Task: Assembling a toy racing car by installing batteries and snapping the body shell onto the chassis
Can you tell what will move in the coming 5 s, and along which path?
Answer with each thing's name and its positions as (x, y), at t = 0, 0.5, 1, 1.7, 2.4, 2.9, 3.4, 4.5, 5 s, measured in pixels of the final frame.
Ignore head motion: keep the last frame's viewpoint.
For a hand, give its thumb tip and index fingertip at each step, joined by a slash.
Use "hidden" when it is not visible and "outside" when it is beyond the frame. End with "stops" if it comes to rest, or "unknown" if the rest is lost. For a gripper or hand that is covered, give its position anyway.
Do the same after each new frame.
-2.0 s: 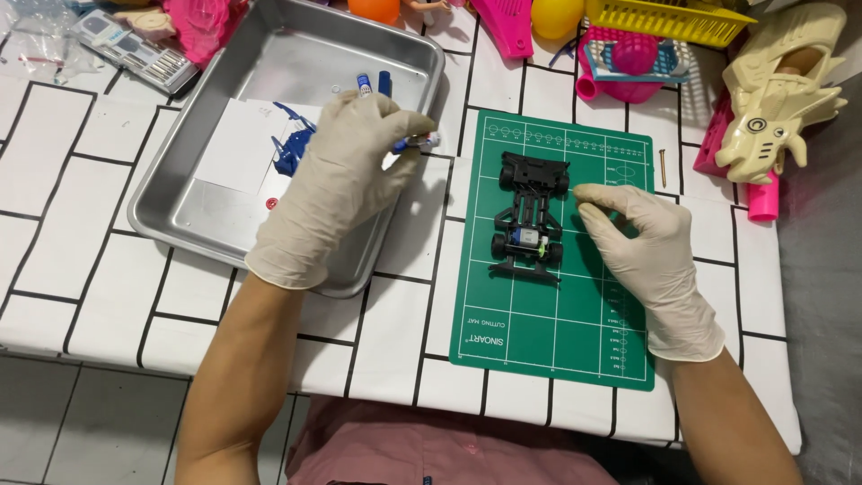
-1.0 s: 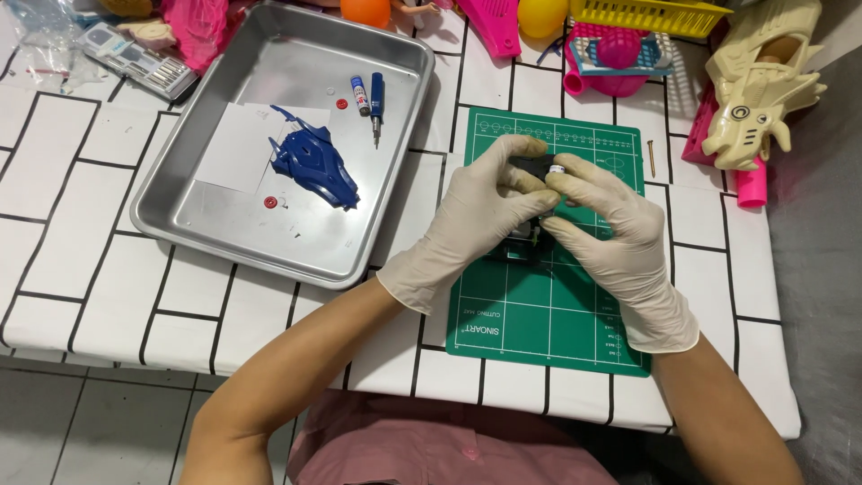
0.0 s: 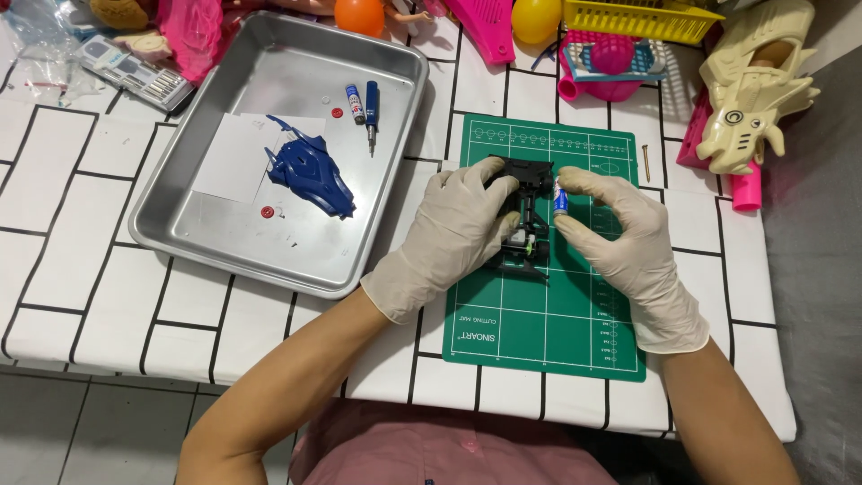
blue and white AA battery: (560, 197) (554, 199) (550, 204) (528, 214) (526, 203) stops
left hand: (517, 214)/(515, 184) (513, 212)/(519, 188) (496, 210)/(499, 176) (505, 246)/(513, 217) (504, 247)/(510, 227) (504, 247)/(510, 227) (503, 253)/(507, 219) (471, 175)/(471, 154) (358, 121)/(365, 104)
right hand: (552, 215)/(561, 178) (547, 221)/(557, 183) (544, 223)/(551, 193) (522, 228)/(526, 203) (525, 219)/(527, 199) (532, 214)/(523, 208) (520, 218)/(521, 210) (534, 218)/(520, 214) (567, 209)/(548, 202)

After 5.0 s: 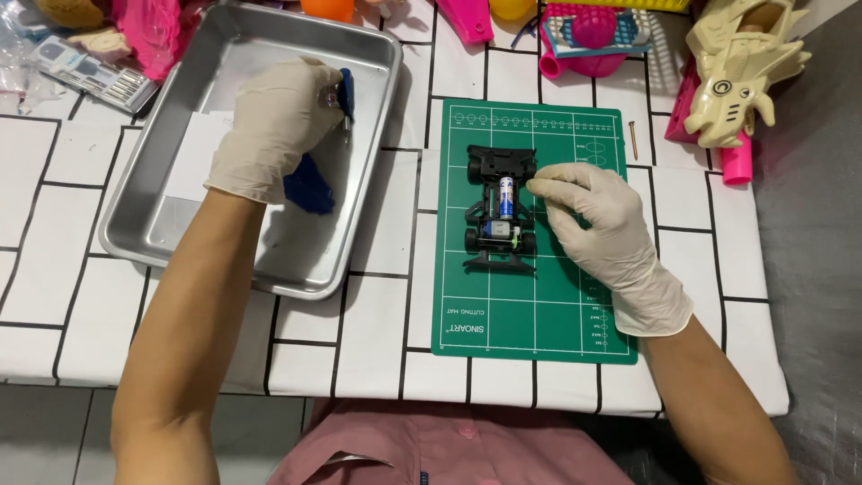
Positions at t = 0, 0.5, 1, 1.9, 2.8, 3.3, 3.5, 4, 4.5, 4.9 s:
blue and white AA battery: (330, 97) (323, 91) (456, 144) (492, 198) stops
left hand: (333, 111)/(338, 92) (329, 109)/(332, 72) (459, 169)/(456, 110) (490, 222)/(502, 176) (489, 215)/(494, 165) (489, 208)/(493, 172) (491, 207)/(491, 171) (490, 204)/(492, 173) (491, 210)/(492, 179) (492, 206)/(492, 180)
right hand: (551, 194)/(530, 187) (561, 191)/(538, 181) (560, 184)/(541, 175) (532, 187)/(524, 178) (530, 192)/(519, 185) (516, 208)/(499, 206) (517, 208)/(501, 205) (525, 211)/(500, 207) stops

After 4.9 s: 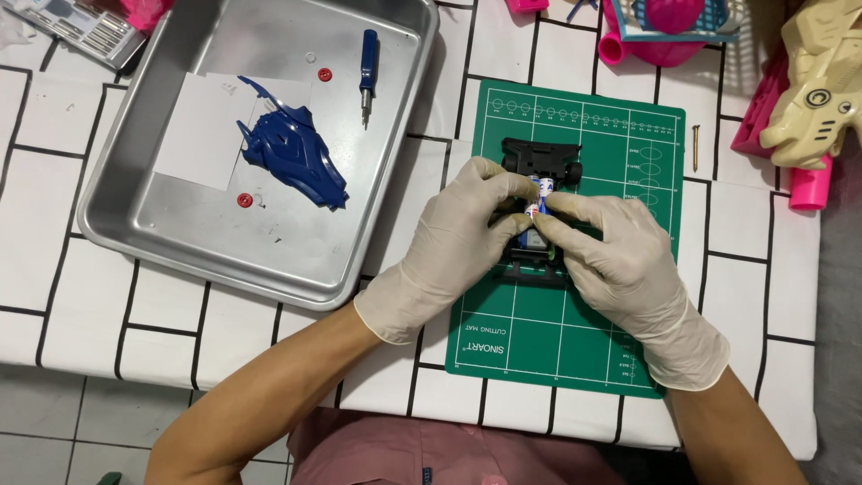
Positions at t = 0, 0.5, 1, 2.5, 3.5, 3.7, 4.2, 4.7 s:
black toy car chassis: (537, 212) (537, 212) (537, 212) (562, 205) (542, 208) stops
blue and white AA battery: (544, 194) (544, 194) (544, 194) (575, 197) (553, 198) stops
blue and white AA battery: (532, 207) (531, 204) (532, 194) (558, 199) (534, 200) stops
left hand: (528, 218)/(533, 190) (523, 220)/(530, 189) (524, 218)/(524, 166) (568, 222)/(489, 135) (567, 235)/(547, 209) (559, 234)/(542, 208) stops
right hand: (571, 229)/(540, 222) (573, 230)/(536, 223) (574, 229)/(536, 219) (591, 205)/(630, 217) (568, 218)/(611, 232) stops

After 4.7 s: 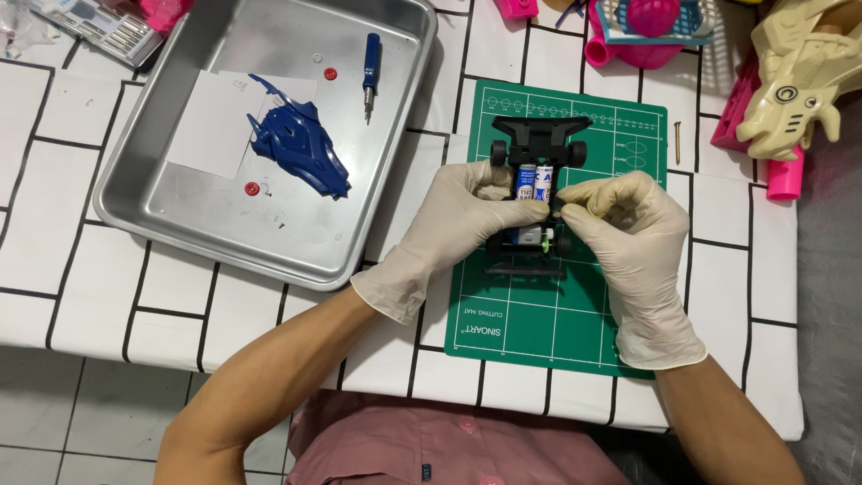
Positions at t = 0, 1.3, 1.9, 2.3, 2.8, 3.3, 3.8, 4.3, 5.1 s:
black toy car chassis: (533, 195) (552, 218) (556, 225) (557, 228) (556, 231) stops
blue and white AA battery: (543, 185) (563, 214) (565, 224) (566, 228) (567, 230) stops
blue and white AA battery: (525, 185) (545, 211) (551, 221) (551, 224) stops
left hand: (547, 214)/(532, 193) (567, 247)/(550, 227) (580, 260)/(556, 247) (583, 264)/(558, 251) (570, 264)/(551, 248) (575, 270)/(555, 254) (580, 275)/(564, 253) (578, 268)/(557, 252) (577, 264)/(556, 246)
right hand: (559, 204)/(595, 214) (608, 186)/(593, 146) (574, 205)/(588, 177) (575, 206)/(591, 183) (576, 206)/(591, 184) (575, 210)/(589, 187) (585, 187)/(578, 188) (587, 183)/(577, 181) (586, 178)/(577, 185)

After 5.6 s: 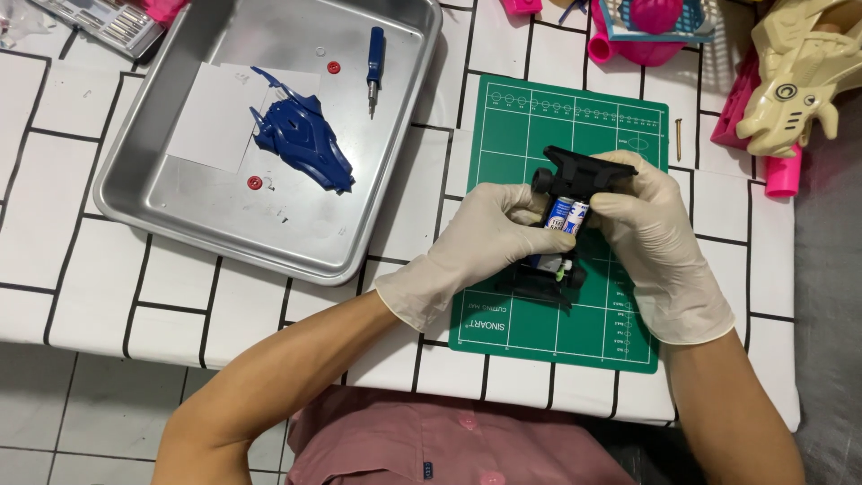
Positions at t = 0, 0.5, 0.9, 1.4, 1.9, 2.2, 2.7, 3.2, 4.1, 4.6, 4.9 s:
right hand: (589, 198)/(589, 170) (573, 202)/(586, 172) (570, 203)/(588, 174) (572, 207)/(586, 174) (579, 204)/(587, 173) (573, 204)/(588, 168) (571, 207)/(589, 172) (585, 207)/(600, 168) (574, 206)/(582, 155) (576, 200)/(586, 155) (580, 200)/(589, 155)

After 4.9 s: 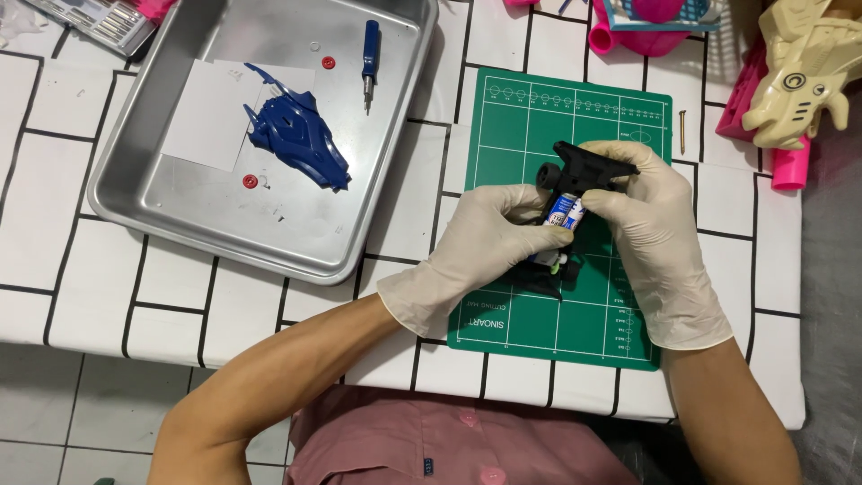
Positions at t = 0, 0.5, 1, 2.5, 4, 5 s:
black toy car chassis: (563, 217) (567, 229) (536, 173) (552, 208) (552, 229) (552, 229)
blue and white AA battery: (574, 214) (578, 226) (545, 164) (566, 206) hidden (556, 194)
blue and white AA battery: (560, 210) (562, 221) (527, 166) (546, 198) (555, 229) hidden
left hand: (573, 238)/(575, 211) (575, 252)/(575, 226) (532, 161)/(533, 159) (555, 228)/(557, 198) (548, 202)/(586, 168) (561, 203)/(582, 163)
right hand: (579, 197)/(589, 150) (692, 170)/(669, 83) (578, 190)/(591, 155) (560, 200)/(566, 153) (563, 193)/(574, 159) (589, 185)/(614, 152)

